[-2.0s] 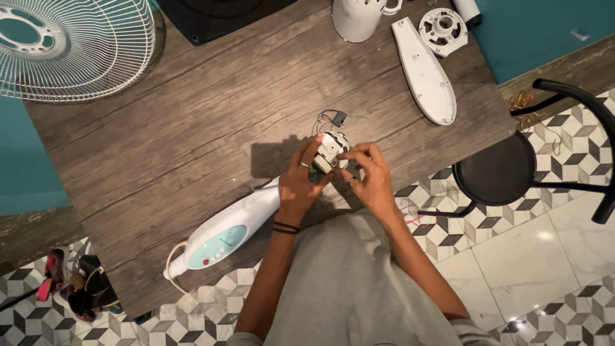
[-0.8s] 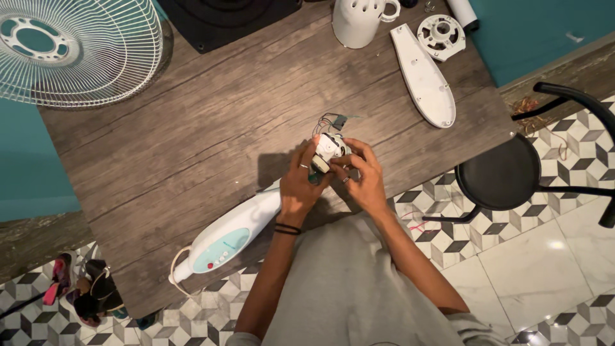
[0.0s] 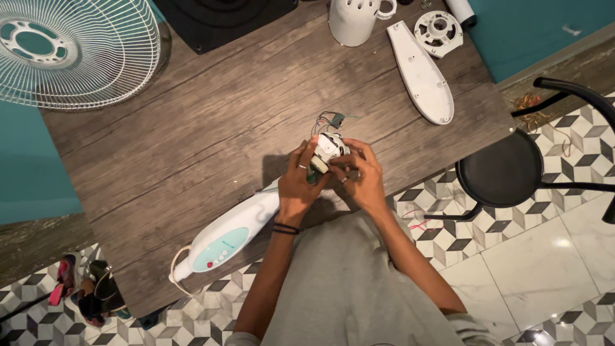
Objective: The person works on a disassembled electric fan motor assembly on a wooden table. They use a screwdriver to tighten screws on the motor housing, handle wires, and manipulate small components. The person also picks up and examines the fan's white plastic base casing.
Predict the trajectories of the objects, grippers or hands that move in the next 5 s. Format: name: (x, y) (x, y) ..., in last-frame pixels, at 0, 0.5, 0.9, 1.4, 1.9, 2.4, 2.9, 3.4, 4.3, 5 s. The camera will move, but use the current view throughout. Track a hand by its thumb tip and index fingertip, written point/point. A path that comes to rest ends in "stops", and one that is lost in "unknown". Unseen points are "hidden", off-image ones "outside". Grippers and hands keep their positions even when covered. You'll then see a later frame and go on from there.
green-handled screwdriver: (311, 176) (312, 178) (287, 177) (297, 153) (303, 147) (303, 147) (324, 151) (316, 152) (325, 149) (329, 149)
left hand: (331, 174)/(314, 138) (333, 181)/(314, 139) (295, 173)/(290, 148) (307, 153)/(297, 135) (317, 147)/(308, 134) (315, 147)/(308, 133) (335, 162)/(327, 133) (328, 150)/(329, 131) (337, 150)/(334, 138) (341, 154)/(335, 138)
right hand: (333, 168)/(334, 160) (331, 172)/(339, 152) (326, 174)/(335, 140) (327, 173)/(337, 150) (328, 172)/(334, 159) (328, 173)/(333, 160) (329, 173)/(334, 158) (328, 173)/(332, 157) stops

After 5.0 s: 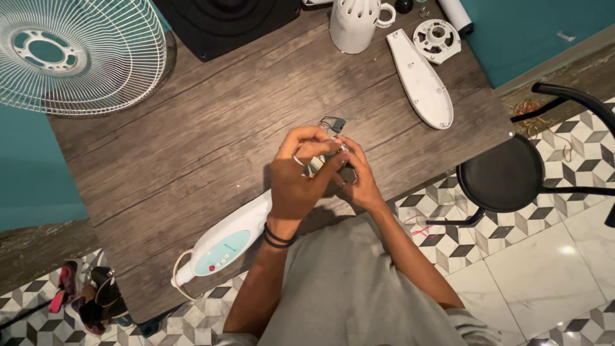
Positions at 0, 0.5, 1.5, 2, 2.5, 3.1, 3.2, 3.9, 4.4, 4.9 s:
fan motor assembly with wires: (330, 160) (331, 158) (337, 155) (336, 159) (330, 156) (330, 160) (331, 160) (322, 161) (322, 154) (317, 153)
green-handled screwdriver: (329, 149) (324, 149) hidden hidden hidden hidden hidden (307, 163) (306, 170) (302, 174)
left hand: (341, 154)/(335, 139) (335, 148)/(328, 129) (331, 150)/(333, 166) (326, 143)/(334, 151) (325, 141)/(334, 175) (335, 147)/(319, 180) (336, 145)/(318, 176) (341, 157)/(325, 144) (331, 165)/(310, 138) (328, 174)/(304, 141)
right hand: (332, 175)/(334, 156) (332, 176)/(334, 157) (329, 178)/(340, 143) (326, 179)/(336, 146) (329, 183)/(335, 153) (329, 183)/(335, 155) (329, 182)/(335, 155) (325, 175)/(335, 143) (343, 167)/(342, 143) (369, 78)/(378, 71)

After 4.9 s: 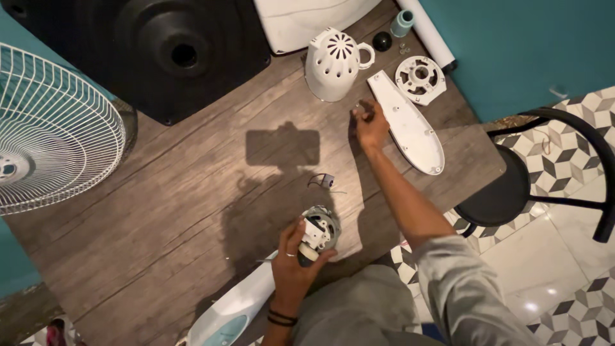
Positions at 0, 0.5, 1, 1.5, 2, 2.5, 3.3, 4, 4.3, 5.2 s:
fan motor assembly with wires: (318, 232) (320, 235) (325, 238) (328, 247) (326, 246) (326, 244) (328, 250) (332, 252) (334, 252) (333, 247)
green-handled screwdriver: (305, 259) (309, 262) (311, 264) (312, 267) (311, 264) (313, 265) (317, 270) (320, 272) stops
left hand: (332, 253)/(302, 221) (337, 257)/(308, 227) (338, 258)/(311, 228) (343, 261)/(312, 232) (342, 261)/(309, 228) (344, 263)/(310, 230) (348, 267)/(317, 235) (348, 268)/(322, 238) (349, 267)/(323, 236) (347, 264)/(322, 233)
right hand: (356, 114)/(364, 105) (360, 127)/(360, 125) (366, 223)/(362, 211) (349, 237)/(343, 228) (342, 233)/(334, 225) (344, 234)/(333, 227) (342, 236)/(341, 228) (344, 239)/(345, 232) (347, 240)/(346, 232) (347, 244)/(345, 227)

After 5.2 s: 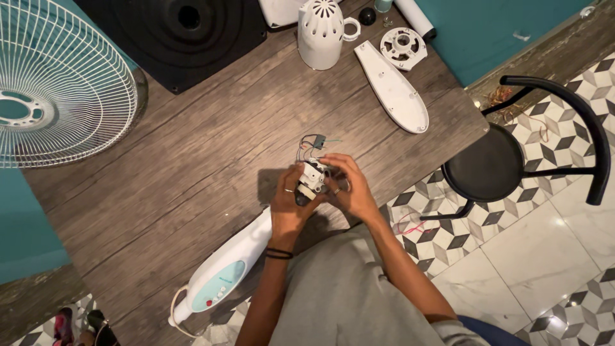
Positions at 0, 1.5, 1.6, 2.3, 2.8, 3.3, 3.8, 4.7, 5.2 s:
green-handled screwdriver: (302, 199) (301, 154) hidden hidden hidden (311, 142) (314, 144) (321, 147) (323, 155)
left hand: (326, 198)/(301, 166) (292, 136)/(305, 157) (296, 138)/(308, 159) (315, 135)/(322, 157) (313, 140)/(323, 156) (324, 141)/(319, 135) (324, 143)/(323, 136) (305, 152)/(316, 139) (324, 162)/(313, 145)
right hand: (326, 179)/(322, 161) (329, 189)/(328, 175) (329, 189)/(327, 174) (329, 191)/(325, 176) (328, 193)/(325, 177) (327, 189)/(327, 173) (324, 189)/(324, 173) (327, 188)/(324, 174) (330, 186)/(328, 170)

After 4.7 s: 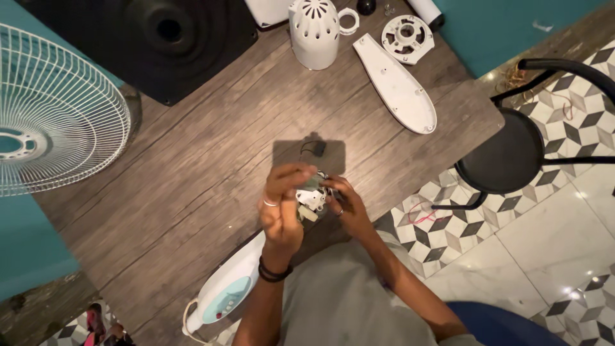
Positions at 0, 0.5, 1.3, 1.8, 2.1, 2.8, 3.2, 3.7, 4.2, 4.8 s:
fan motor assembly with wires: (312, 200) (319, 197) (311, 187) (314, 188) (313, 189) (316, 190) (319, 194) (321, 195) (341, 190) (341, 193)
green-handled screwdriver: (311, 183) (313, 196) (316, 198) (323, 199) (324, 201) hidden hidden (318, 198) hidden hidden
left hand: (295, 188)/(306, 174) (315, 202)/(301, 187) (324, 196)/(317, 186) (328, 200)/(323, 190) (334, 200)/(325, 191) (331, 211)/(332, 199) (332, 205)/(327, 196) (323, 202)/(324, 188) (334, 166)/(333, 198) (331, 176)/(332, 200)

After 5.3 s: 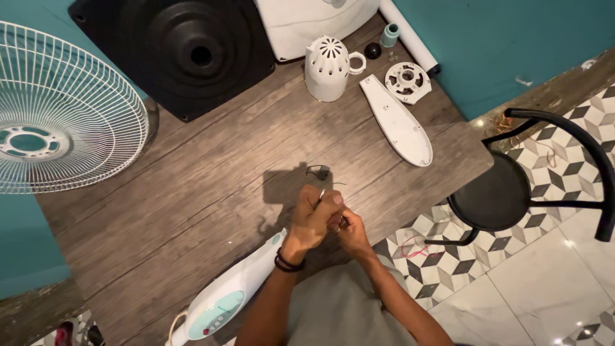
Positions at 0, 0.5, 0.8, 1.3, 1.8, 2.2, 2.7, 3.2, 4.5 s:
fan motor assembly with wires: (339, 220) (322, 225) (316, 226) (326, 219) (334, 239) (317, 219) (318, 213) (310, 199) (314, 201)
green-handled screwdriver: hidden hidden hidden (293, 235) (272, 254) (262, 245) (260, 245) (260, 234) (378, 182)
white fan column with teal control panel: (232, 290) (232, 290) (232, 290) (232, 290) outside (226, 330) (221, 330) (223, 333) (279, 285)
left hand: (339, 196)/(328, 220) (341, 201)/(323, 221) (330, 203)/(320, 227) (318, 230)/(303, 221) (321, 269)/(303, 226) (302, 253)/(290, 232) (297, 250)/(286, 231) (290, 239)/(282, 220) (386, 234)/(381, 201)
right hand: (330, 223)/(331, 221) (325, 223)/(326, 214) (321, 223)/(322, 204) (331, 240)/(335, 206) (332, 251)/(332, 220) (320, 232)/(314, 204) (322, 231)/(331, 199) (316, 214)/(327, 187) (379, 193)/(380, 188)

